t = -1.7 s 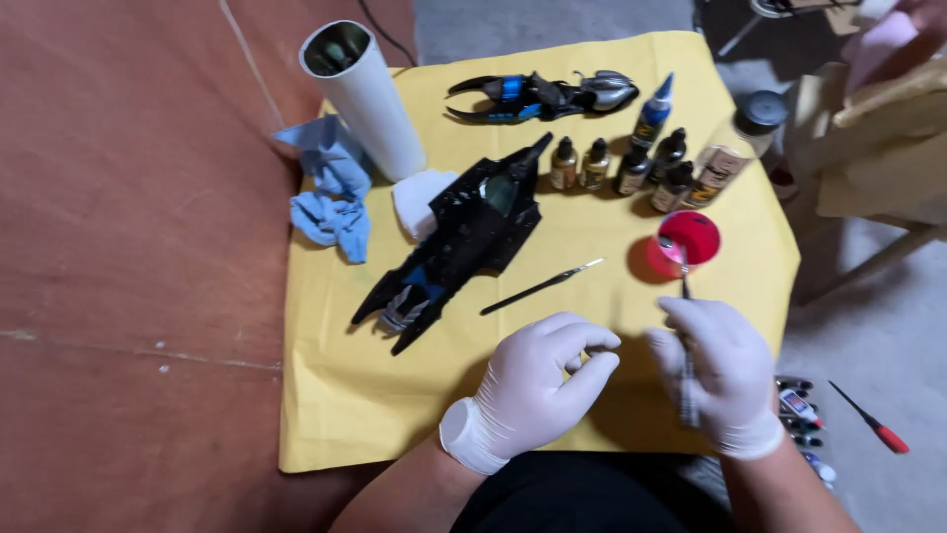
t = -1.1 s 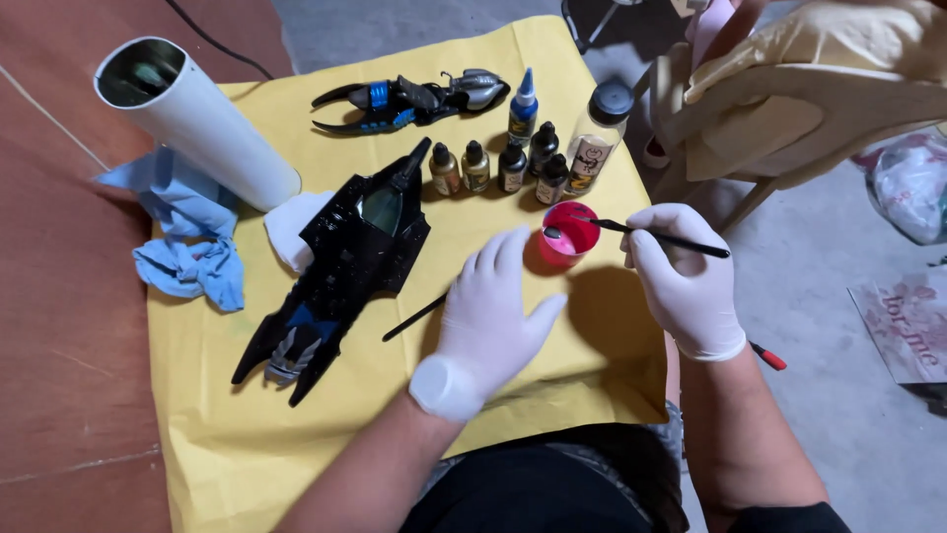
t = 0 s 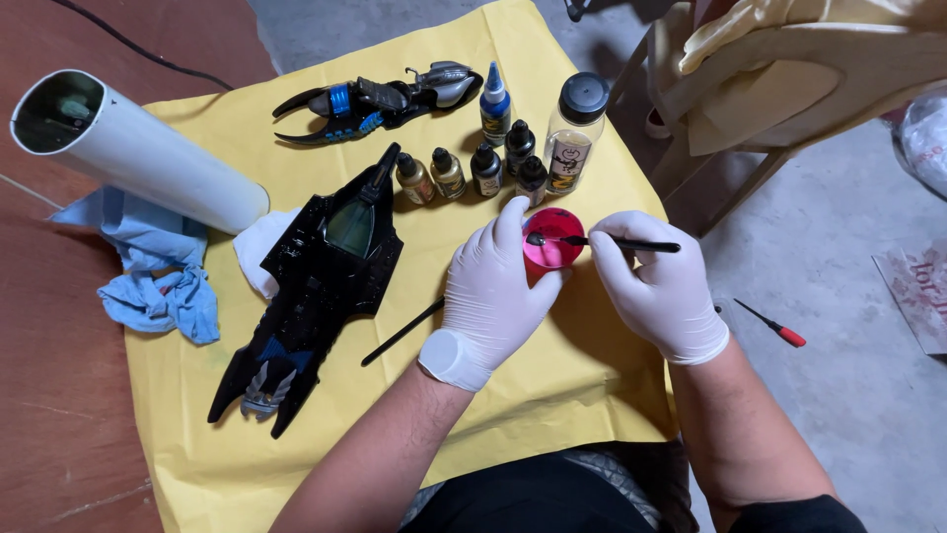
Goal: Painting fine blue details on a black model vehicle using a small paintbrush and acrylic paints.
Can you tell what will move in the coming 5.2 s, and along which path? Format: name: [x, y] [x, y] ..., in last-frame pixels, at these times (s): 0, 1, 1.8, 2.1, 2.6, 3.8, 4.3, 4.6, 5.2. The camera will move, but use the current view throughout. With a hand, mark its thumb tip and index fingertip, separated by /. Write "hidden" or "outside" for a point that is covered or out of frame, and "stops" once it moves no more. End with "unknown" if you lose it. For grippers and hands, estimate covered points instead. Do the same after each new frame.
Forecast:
large black model vehicle with canopy: [318, 289] [318, 289] [318, 289] [318, 289] [318, 289] [318, 289] [318, 289] [323, 289] [338, 272]
long black paintbrush: [621, 243] [608, 248] [617, 233] [615, 237] [612, 246] [671, 217] [678, 246] [625, 313] [613, 326]
left hand: [561, 271]/[525, 197] [559, 268]/[525, 199] [557, 273]/[524, 200] [560, 276]/[524, 198] [554, 272]/[524, 198] [536, 286]/[502, 221] [269, 323]/[236, 289] [283, 319]/[279, 299] [345, 344]/[265, 280]
right hand: [603, 232]/[595, 241] [595, 240]/[583, 239] [604, 221]/[593, 234] [603, 223]/[595, 242] [593, 244]/[585, 233] [669, 212]/[657, 220] [732, 266]/[716, 251] [632, 312]/[618, 297] [586, 329]/[582, 313]

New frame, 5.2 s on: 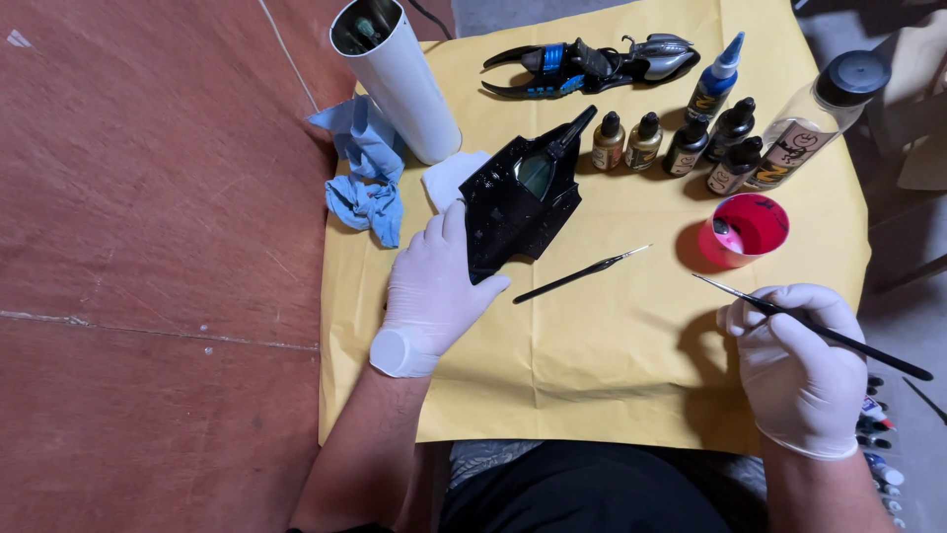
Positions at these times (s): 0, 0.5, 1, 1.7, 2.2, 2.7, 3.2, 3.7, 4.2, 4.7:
large black model vehicle with canopy: [511, 215] [508, 209] [496, 207] [578, 231] [572, 226] stops
long black paintbrush: [811, 326] [807, 325] [811, 326] [740, 315] [737, 308] [720, 327] [719, 330] [715, 333] [710, 342] [705, 348]
left hand: [505, 279]/[458, 204] [503, 268]/[456, 207] [485, 276]/[493, 235] [569, 287]/[569, 246] [566, 285]/[566, 245] [567, 285]/[565, 240] [572, 288]/[565, 243] [587, 286]/[546, 236] stops
right hand: [774, 322]/[775, 304] [767, 320]/[767, 303] [786, 325]/[787, 307] [680, 310]/[693, 296] [667, 300]/[675, 289] [647, 305]/[651, 295] [641, 299]/[642, 295] [639, 303]/[641, 294] [627, 297]/[630, 290] [619, 294]/[623, 289]

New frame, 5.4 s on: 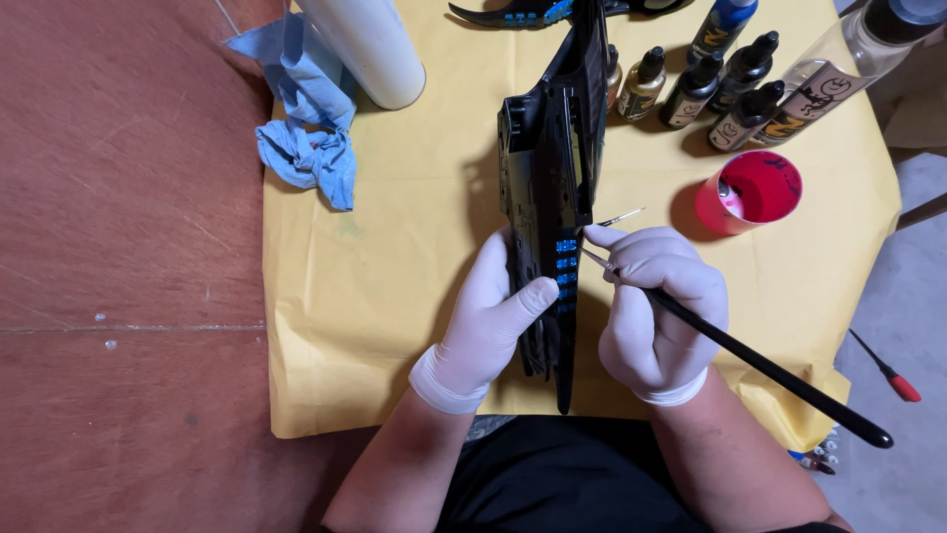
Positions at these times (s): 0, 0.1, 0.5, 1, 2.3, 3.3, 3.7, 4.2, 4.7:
long black paintbrush: [734, 346] [732, 347] [738, 336] [733, 332] [729, 335] outside outside outside [943, 356]
left hand: [565, 274]/[523, 207] [568, 271]/[521, 204] [568, 271]/[521, 206] [563, 269]/[523, 201] [564, 270]/[526, 204] [546, 273]/[530, 210] [550, 275]/[529, 211] [550, 275]/[529, 212] [551, 279]/[542, 222]
right hand: [623, 280]/[626, 276] [622, 279]/[624, 276] [625, 283]/[625, 274] [624, 283]/[624, 274] [616, 270]/[622, 271] [861, 252]/[882, 239] [852, 246]/[870, 232] [858, 251]/[876, 236] [849, 302]/[874, 299]

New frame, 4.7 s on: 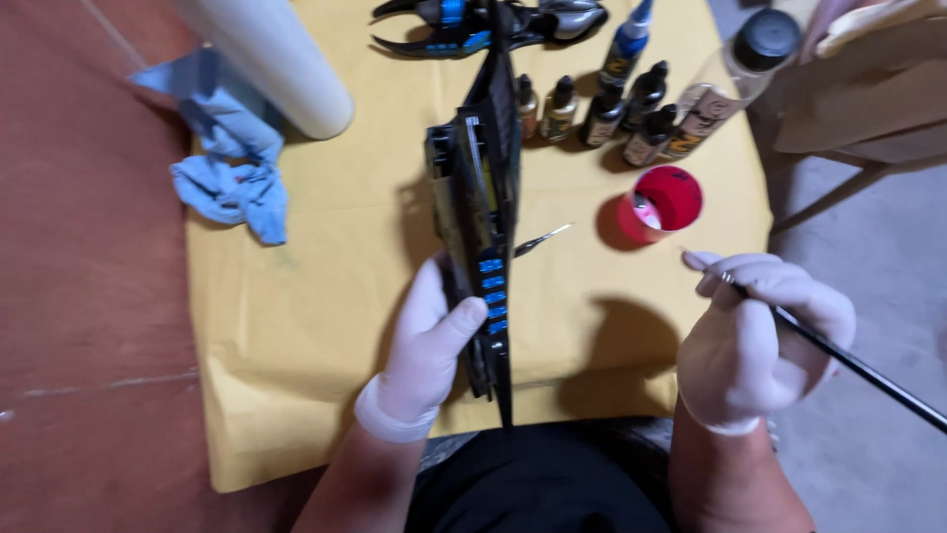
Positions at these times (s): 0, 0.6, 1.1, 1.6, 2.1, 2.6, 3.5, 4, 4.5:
long black paintbrush: [818, 341] [649, 356] [632, 363] [626, 366] stops
left hand: [481, 298]/[472, 242] [482, 299]/[470, 239] [483, 300]/[471, 239] [483, 300]/[471, 241] [483, 300]/[471, 243] [499, 297]/[466, 231] stops
right hand: [743, 298]/[761, 295] [564, 296]/[557, 296] [542, 293]/[538, 297] [539, 296]/[535, 298] stops

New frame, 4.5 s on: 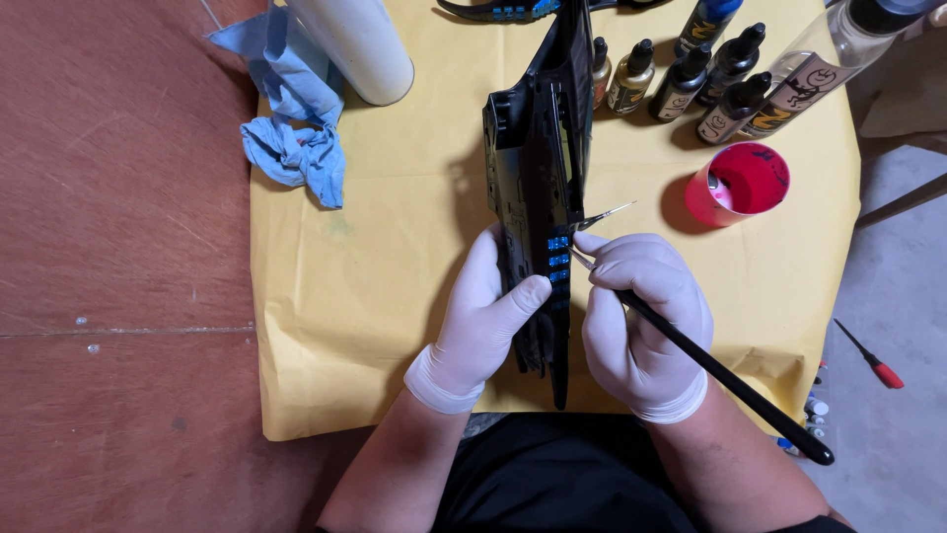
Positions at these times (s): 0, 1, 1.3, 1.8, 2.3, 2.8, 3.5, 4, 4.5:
long black paintbrush: [700, 354] [702, 356] [703, 356] [715, 351] [706, 353] [705, 354] [722, 347] [707, 353] [704, 354]
right hand: [600, 273]/[599, 278] [598, 275]/[601, 279] [599, 276]/[601, 281] [605, 275]/[606, 277] [600, 272]/[602, 280] [601, 272]/[600, 280] [611, 284]/[612, 282] [596, 293]/[599, 285] [594, 294]/[598, 286]

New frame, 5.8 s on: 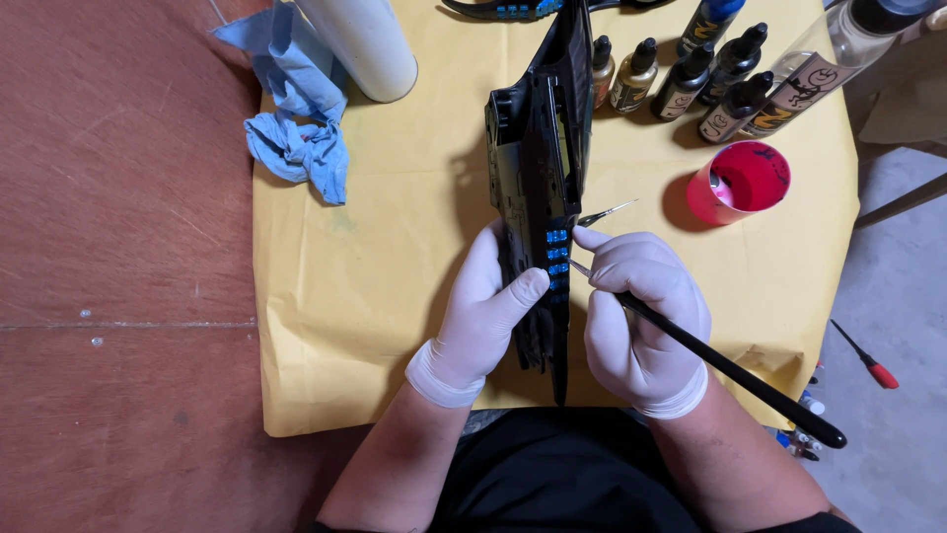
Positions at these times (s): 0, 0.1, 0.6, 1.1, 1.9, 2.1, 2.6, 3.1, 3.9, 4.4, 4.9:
large black model vehicle with canopy: [539, 194] [538, 194] [539, 195] [539, 194] [540, 194] [540, 194] [539, 195] [531, 185] [546, 206] [465, 203] [427, 206]
long black paintbrush: [706, 352] [706, 353] [703, 353] [707, 354] [704, 353] [706, 354] [742, 341] [801, 296] [855, 330] [838, 360] [916, 212]
left hand: [559, 263]/[522, 197] [559, 264]/[522, 197] [560, 263]/[521, 197] [559, 266]/[520, 199] [559, 267]/[522, 198] [560, 266]/[521, 197] [556, 262]/[518, 197] [528, 261]/[529, 208] [522, 296]/[535, 232] [493, 316]/[487, 232] [514, 301]/[507, 225]
right hand: [594, 287]/[596, 284] [596, 288]/[597, 283] [594, 287]/[595, 282] [595, 290]/[596, 284] [594, 290]/[596, 284] [593, 291]/[597, 286] [623, 288]/[622, 280] [723, 282]/[725, 259] [757, 307]/[764, 279] [742, 331]/[752, 307] [834, 203]/[838, 188]

